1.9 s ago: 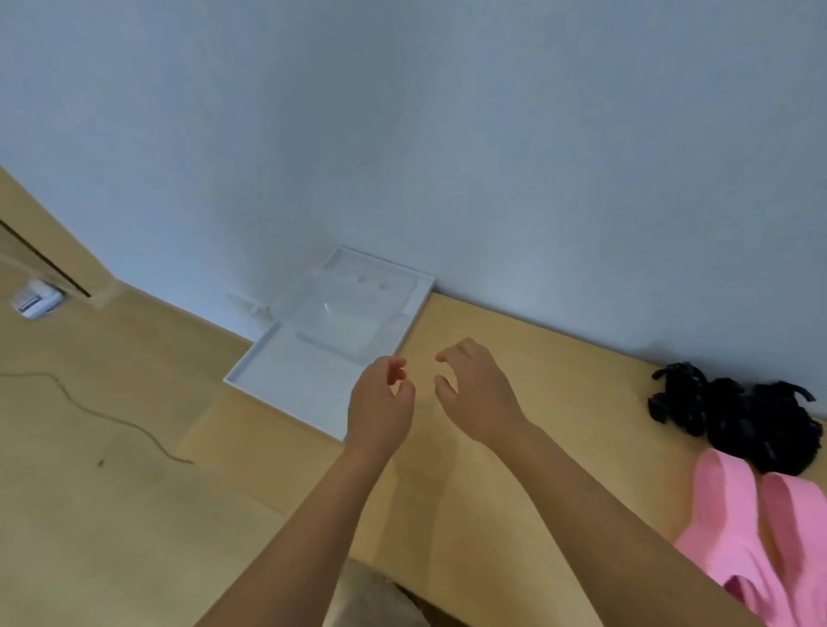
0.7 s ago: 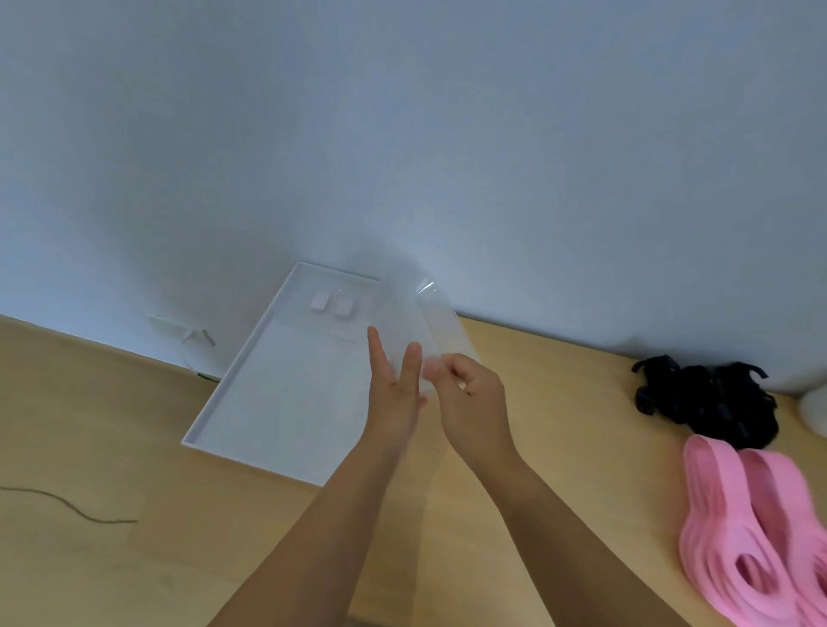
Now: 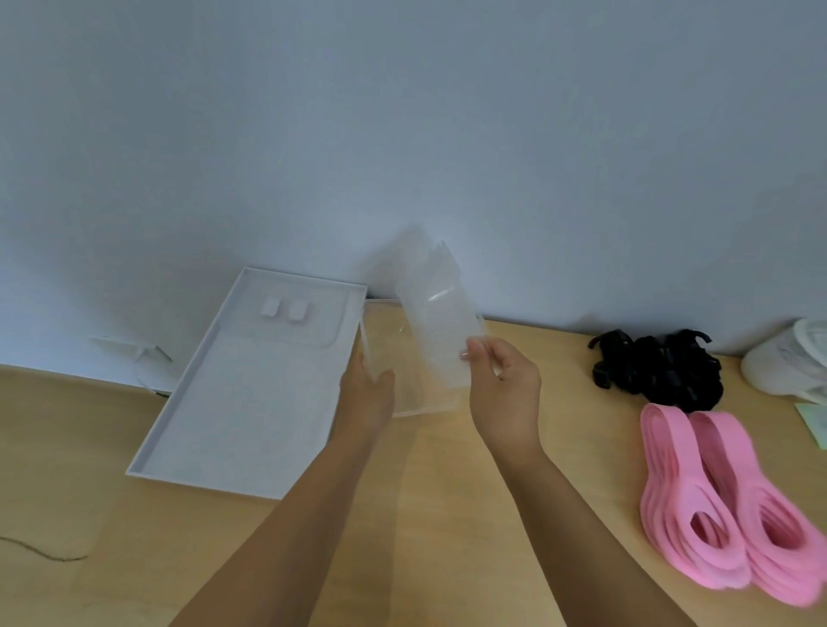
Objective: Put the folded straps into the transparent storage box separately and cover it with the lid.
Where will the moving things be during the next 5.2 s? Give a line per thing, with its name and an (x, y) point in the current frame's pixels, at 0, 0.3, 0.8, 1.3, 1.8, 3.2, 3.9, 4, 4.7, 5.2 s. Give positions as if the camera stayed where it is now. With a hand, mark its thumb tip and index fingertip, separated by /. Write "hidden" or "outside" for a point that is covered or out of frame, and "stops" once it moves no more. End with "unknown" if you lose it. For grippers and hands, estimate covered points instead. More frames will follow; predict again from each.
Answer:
clear plastic storage box: (442, 321) (477, 328) (516, 354) (520, 370) (516, 360) (466, 352) stops
clear plastic storage box: (442, 318) (477, 324) (523, 347) (553, 350) (614, 342) (559, 361) (543, 349) (542, 351) (551, 356) (551, 356)
clear plastic storage box: (442, 315) (477, 322) (526, 345) (556, 348) (618, 339) (570, 355) (637, 364) (639, 374) (552, 463) (546, 469)
left hand: (393, 365)/(371, 344) (473, 404)/(431, 339) (522, 393)/(481, 329) (517, 415)/(476, 399) (501, 421)/(499, 399) (545, 428)/(538, 363) (534, 395)/(526, 373) (531, 396)/(527, 359) (484, 448)/(491, 449) (622, 472)/(600, 424)
right hand: (476, 339)/(460, 355) (507, 342)/(496, 367) (533, 365)/(524, 393) (589, 374)/(565, 383) (637, 371)/(618, 392) (576, 366)/(581, 391) (625, 407)/(633, 436) (624, 417)/(638, 445) (605, 497)/(610, 513) (666, 477)/(643, 464)

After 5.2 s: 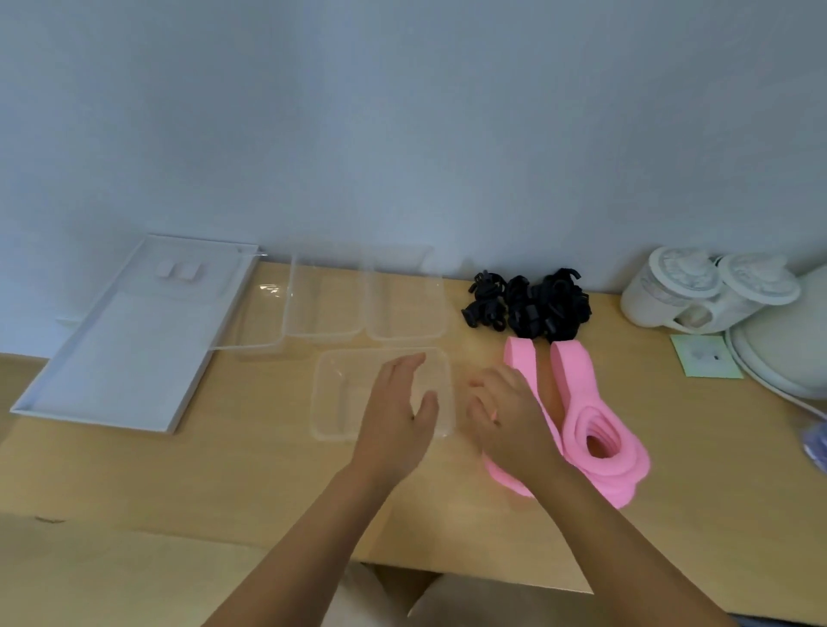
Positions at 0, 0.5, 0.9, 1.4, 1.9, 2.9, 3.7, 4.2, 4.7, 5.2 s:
pink strap: (527, 407) (524, 425) (531, 424) (523, 403) (450, 387) (385, 388) (388, 389) (390, 392) (381, 397) (388, 396)
left hand: (430, 388)/(419, 348) (548, 381)/(526, 387) (566, 388)/(542, 386) (533, 353)/(521, 351) (433, 331)/(439, 343) (348, 386)/(336, 358) (333, 425)/(352, 417) (356, 430)/(350, 427) (367, 421)/(356, 423) (378, 400)/(371, 396)
right hand: (473, 392)/(466, 385) (557, 397)/(546, 406) (561, 413)/(549, 403) (547, 394)/(552, 387) (480, 379)/(474, 373) (411, 353)/(419, 345) (414, 347)/(421, 352) (409, 355)/(413, 363) (414, 406)/(421, 398) (383, 424)/(409, 397)

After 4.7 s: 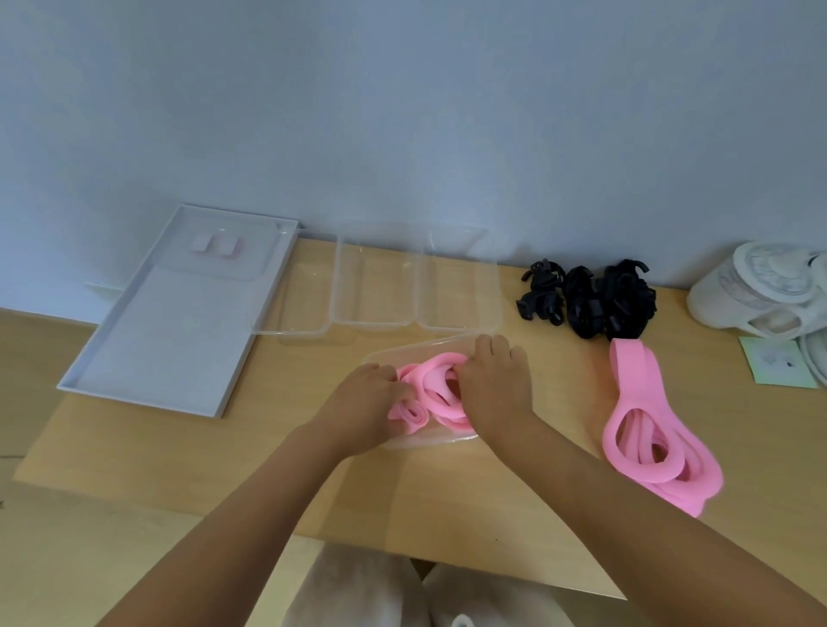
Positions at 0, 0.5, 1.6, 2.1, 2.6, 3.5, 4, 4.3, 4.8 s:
pink strap: (433, 392) (438, 390) (470, 378) (443, 382) stops
pink strap: (656, 429) (656, 429) (656, 429) (637, 427) (644, 438) (641, 371) (515, 289) (499, 283) (461, 281)
left hand: (423, 420)/(409, 420) (430, 395)/(421, 389) (467, 384)/(474, 381) (628, 394)/(610, 380) (678, 429)/(694, 449) (651, 349)/(649, 349) (441, 252)/(431, 246) (456, 255)/(441, 221) (443, 234)/(431, 236)
right hand: (466, 403)/(475, 395) (436, 420)/(460, 392) (492, 375)/(491, 369) (636, 422)/(687, 426) (662, 456)/(652, 436) (665, 382)/(641, 353) (528, 282)/(511, 285) (509, 265)/(499, 276) (479, 268)/(477, 279)

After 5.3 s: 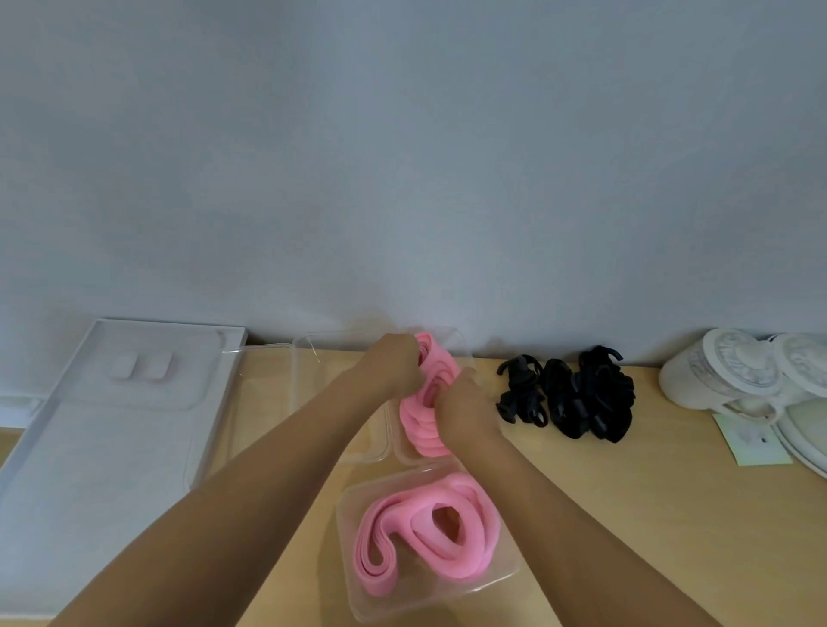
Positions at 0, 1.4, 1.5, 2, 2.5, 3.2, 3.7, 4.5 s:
black strap bundle: (522, 390) (522, 390) (522, 390) (526, 382) (527, 383) (538, 398) (364, 382) (352, 364)
black strap bundle: (563, 398) (563, 398) (563, 398) (556, 389) (569, 396) (587, 400) (477, 376) (368, 412)
left hand: (417, 366)/(404, 374) (427, 379)/(425, 337) (425, 379)/(424, 338) (530, 385)/(525, 372) (575, 390)/(505, 378) (569, 382)/(535, 376) (376, 379)/(366, 362) (348, 376)/(338, 358)
right hand: (447, 384)/(458, 383) (461, 422)/(447, 413) (456, 427)/(448, 410) (570, 389)/(579, 376) (595, 425)/(586, 403) (617, 414)/(611, 406) (507, 393)/(504, 388) (410, 401)/(397, 400)

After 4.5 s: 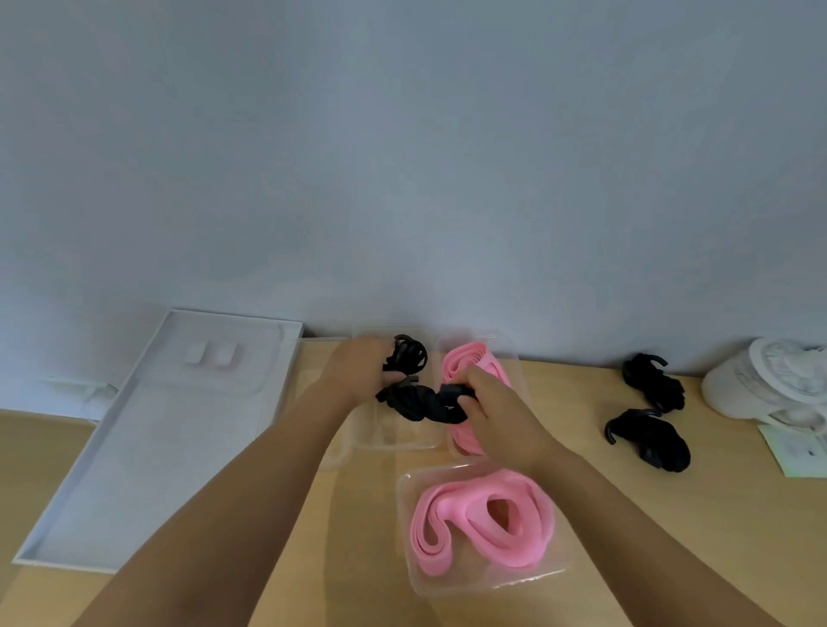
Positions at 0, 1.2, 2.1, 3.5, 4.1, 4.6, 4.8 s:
black strap bundle: (424, 402) (398, 405) stops
black strap bundle: (654, 383) (654, 383) (649, 381) (343, 396) (302, 436) stops
black strap bundle: (650, 440) (650, 440) (642, 441) (304, 374) (309, 382) (310, 383) (301, 393)
left hand: (400, 370)/(389, 354) (473, 399)/(475, 378) (642, 437)/(630, 416) (309, 383)/(280, 394) (307, 388)/(290, 366) (295, 388)/(291, 362) (230, 372)/(229, 351)
right hand: (465, 392)/(452, 391) (512, 380)/(500, 370) (650, 398)/(661, 379) (331, 408)/(346, 419) (326, 422)/(297, 423) (327, 415)/(312, 405) (321, 399)/(323, 400)

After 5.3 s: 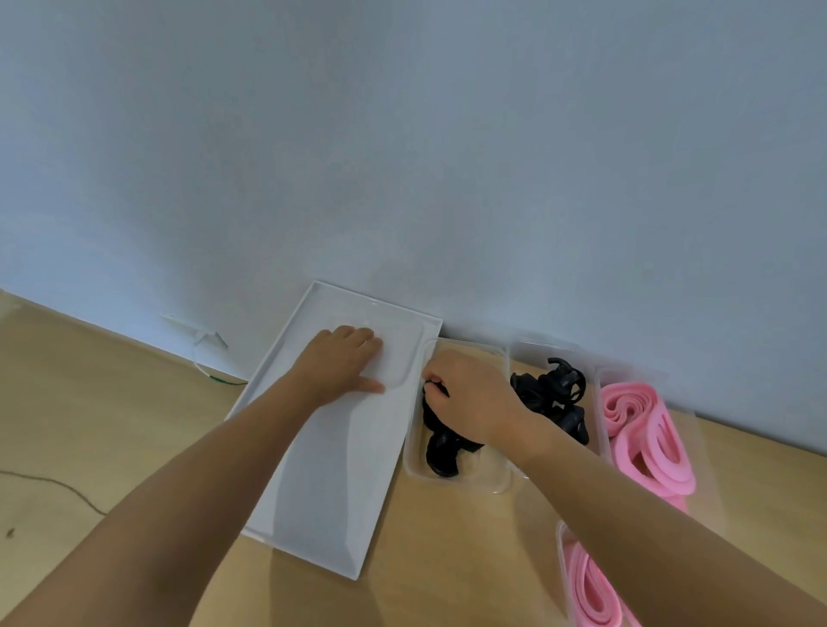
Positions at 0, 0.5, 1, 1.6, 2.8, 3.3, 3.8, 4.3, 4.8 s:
clear lid with label: (366, 344) (371, 331) (429, 358) (628, 464) (654, 577) (622, 569) (614, 580) stops
clear lid with label: hidden hidden (430, 359) (648, 476) (477, 594) (553, 558) (637, 523) (712, 473) (654, 453)
clear lid with label: hidden hidden (432, 363) (651, 482) (480, 599) (555, 564) (642, 531) (645, 466) (592, 448)
left hand: (383, 379)/(374, 332) (384, 322)/(364, 322) (350, 282)/(404, 304) (620, 460)/(613, 433) (439, 604)/(456, 606) (499, 545)/(525, 537) (594, 500)/(612, 499) (620, 441)/(630, 447) (593, 452)/(577, 441)
right hand: (432, 377)/(446, 393) (419, 358)/(416, 332) (479, 347)/(465, 352) (728, 520)/(732, 464) (748, 548)/(743, 542) (694, 523)/(678, 510) (713, 538)/(691, 546) (801, 494)/(802, 470) (712, 485)/(713, 469)

